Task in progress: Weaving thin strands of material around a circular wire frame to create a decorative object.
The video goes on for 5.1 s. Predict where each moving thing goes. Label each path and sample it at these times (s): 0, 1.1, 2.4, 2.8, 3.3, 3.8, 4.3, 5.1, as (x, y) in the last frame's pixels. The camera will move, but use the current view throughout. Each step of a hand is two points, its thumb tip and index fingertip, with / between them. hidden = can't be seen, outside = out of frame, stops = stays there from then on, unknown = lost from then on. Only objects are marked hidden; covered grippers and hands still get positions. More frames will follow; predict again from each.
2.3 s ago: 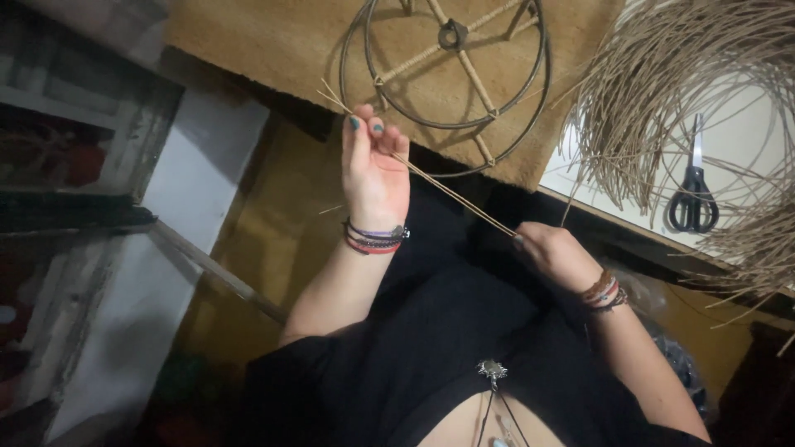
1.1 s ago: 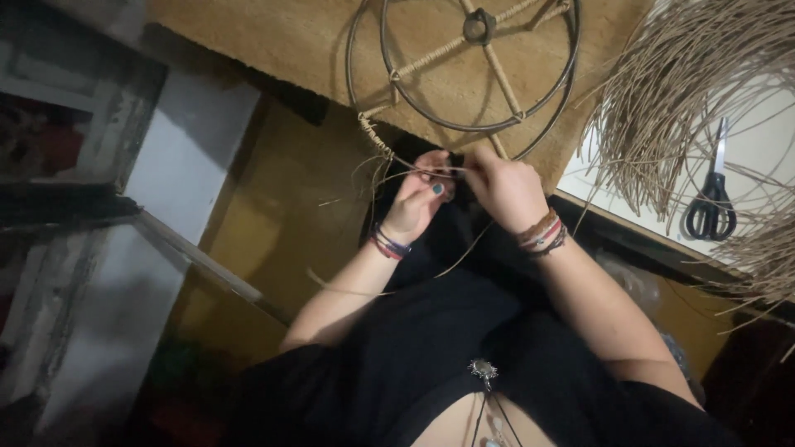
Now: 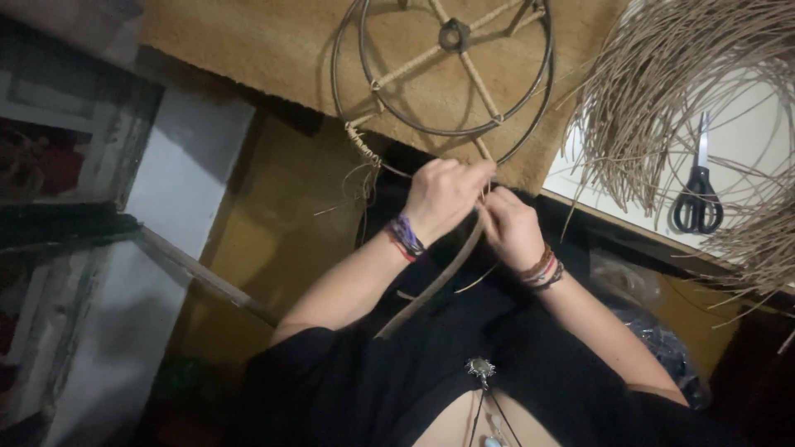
thin tan weaving strand: (477, 223) (446, 186) (437, 227) (439, 241) (409, 223) (357, 208) hidden hidden
left hand: (482, 174)/(493, 169) (435, 157)/(439, 158) (422, 218)/(425, 220) (425, 173)/(442, 169) (381, 171)/(405, 164) (355, 208)/(336, 211) (564, 253)/(576, 249) (628, 259)/(628, 282)
right hand: (476, 206)/(480, 212) (459, 202)/(453, 198) (431, 215)/(427, 228) (446, 191)/(461, 187) (449, 179)/(453, 175) (500, 204)/(498, 194) (680, 184)/(673, 179) (692, 303)/(671, 288)

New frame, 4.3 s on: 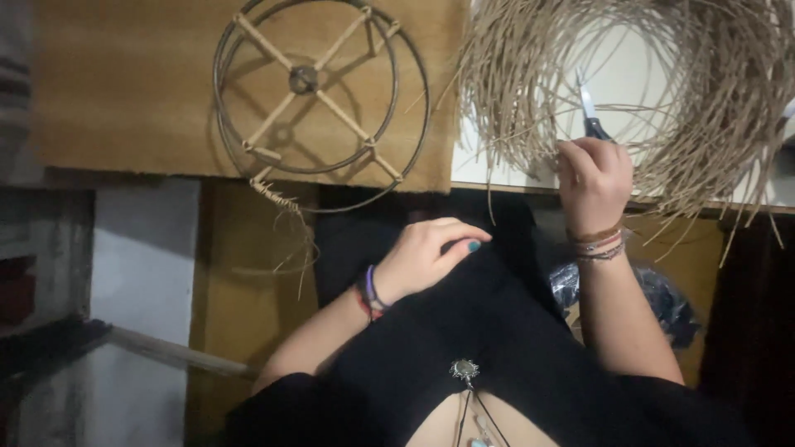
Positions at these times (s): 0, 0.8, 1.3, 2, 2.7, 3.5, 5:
thin tan weaving strand: hidden (589, 256) (537, 254) (511, 261) (492, 228) (427, 205) (354, 204)
left hand: (473, 245)/(486, 237) (553, 226)/(561, 247) (518, 148)/(541, 133) (526, 180)/(542, 165) (439, 166)/(464, 182) (311, 170)/(327, 163) (353, 213)/(345, 206)
right hand: (567, 148)/(559, 145) (593, 261)/(575, 251) (599, 241)/(579, 245) (566, 175)/(552, 183) (550, 217)/(536, 216) (483, 213)/(466, 218) (363, 198)/(366, 196)

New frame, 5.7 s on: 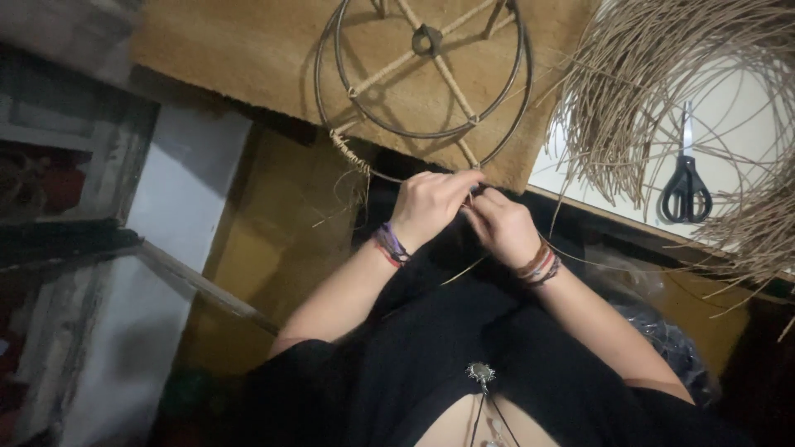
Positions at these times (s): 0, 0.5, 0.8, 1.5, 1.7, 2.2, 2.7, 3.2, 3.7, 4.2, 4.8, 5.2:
thin tan weaving strand: (472, 199) (455, 206) (450, 200) (445, 180) (439, 178) (437, 204) (441, 233) (452, 235) (396, 228) (372, 202) hidden hidden
left hand: (469, 183)/(482, 176) (435, 200)/(444, 174) (451, 215)/(458, 192) (432, 146)/(430, 147) (416, 129)/(416, 131) (431, 223)/(435, 221) (431, 179)/(452, 180) (436, 187)/(451, 196) (376, 165)/(382, 162) (384, 210)/(367, 199) (589, 258)/(599, 259) (593, 256)/(632, 256)
right hand: (463, 210)/(468, 210) (467, 204)/(459, 208) (458, 200)/(450, 204) (459, 194)/(455, 196) (458, 202)/(454, 205) (443, 209)/(427, 206) (453, 201)/(463, 199) (449, 169)/(456, 165) (449, 176)/(453, 171) (501, 209)/(497, 195) (761, 169)/(765, 164) (770, 220)/(764, 214)

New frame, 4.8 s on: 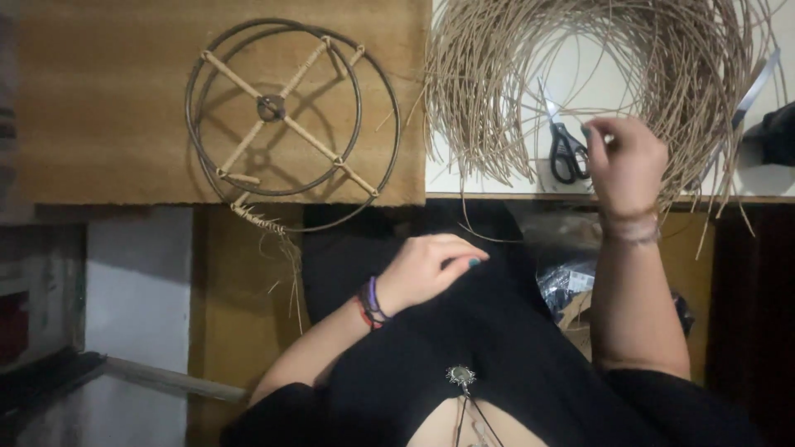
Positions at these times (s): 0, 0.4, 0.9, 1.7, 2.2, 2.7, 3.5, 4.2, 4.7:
thin tan weaving strand: (559, 221) (536, 245) (423, 258) (428, 259) (386, 241) (332, 235) (329, 224) (372, 228) (353, 233)
left hand: (469, 261)/(480, 257) (477, 254)/(512, 242) (253, 233)/(274, 241) (383, 209)/(404, 194) (285, 204)/(305, 191) (229, 212)/(241, 191) (333, 228)/(328, 218) (358, 216)/(363, 208) (332, 237)/(318, 206)
right hand: (592, 128)/(592, 123) (585, 184)/(577, 181) (567, 165)/(564, 171) (437, 252)/(428, 257) (435, 240)/(425, 246) (422, 248)/(425, 251) (336, 214)/(341, 213) (376, 237)/(383, 237) (368, 223)/(363, 233)

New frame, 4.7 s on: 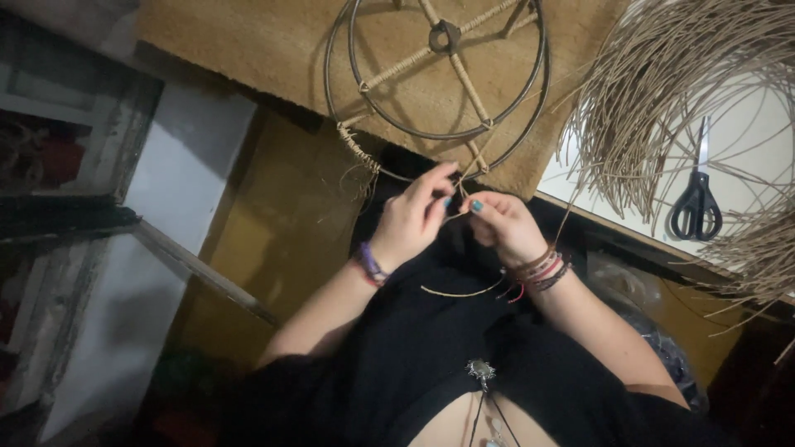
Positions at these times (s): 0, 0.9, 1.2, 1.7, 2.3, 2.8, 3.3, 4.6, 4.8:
thin tan weaving strand: (463, 205) (442, 205) (449, 184) (441, 178) (435, 205) (438, 249) (404, 228) hidden hidden
left hand: (444, 201)/(452, 164) (455, 196)/(463, 189) (445, 153)/(443, 155) (427, 122)/(420, 130) (441, 235)/(423, 233) (444, 187)/(445, 181) (373, 168)/(394, 168) (586, 246)/(598, 241) (597, 246)/(622, 250)
right hand: (476, 201)/(465, 209) (463, 204)/(457, 201) (465, 201)/(462, 194) (461, 213)/(460, 210) (446, 213)/(428, 201) (458, 204)/(465, 197) (455, 184)/(455, 180) (743, 163)/(742, 159) outside

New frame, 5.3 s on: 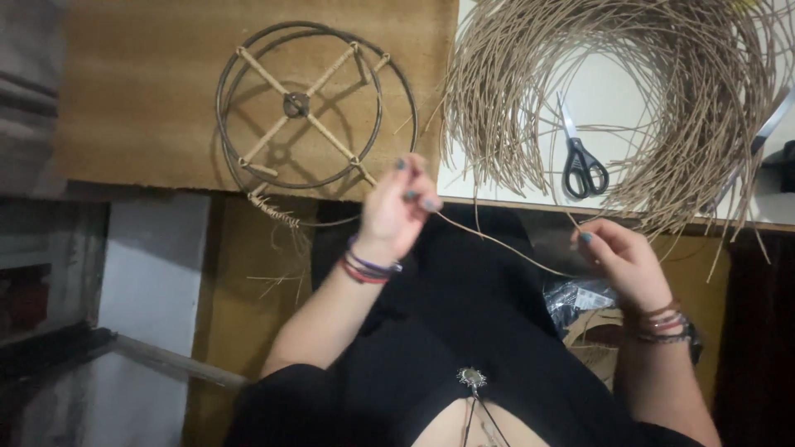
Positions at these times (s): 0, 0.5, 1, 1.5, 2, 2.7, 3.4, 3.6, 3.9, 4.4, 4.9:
thin tan weaving strand: (487, 237) (444, 266) (425, 253) (416, 222) (357, 220) (344, 225) (377, 235) (376, 231) (368, 237) (355, 238) (345, 225)
left hand: (404, 161)/(418, 165) (369, 218)/(385, 203) (400, 225)/(425, 209) (308, 199)/(334, 204) (279, 204)/(299, 208) (341, 236)/(329, 210) (374, 229)/(376, 226) (367, 212)/(369, 207) (354, 244)/(348, 221) (359, 253)/(349, 243) (311, 200)/(314, 210)
right hand: (584, 241)/(573, 240) (527, 233)/(522, 230) (436, 244)/(429, 242) (488, 229)/(469, 230) (465, 247)/(463, 246) (349, 216)/(353, 217) (383, 252)/(384, 245) (382, 235)/(376, 222) (386, 229)/(380, 235) (373, 239)/(367, 243) (377, 242)/(370, 234)

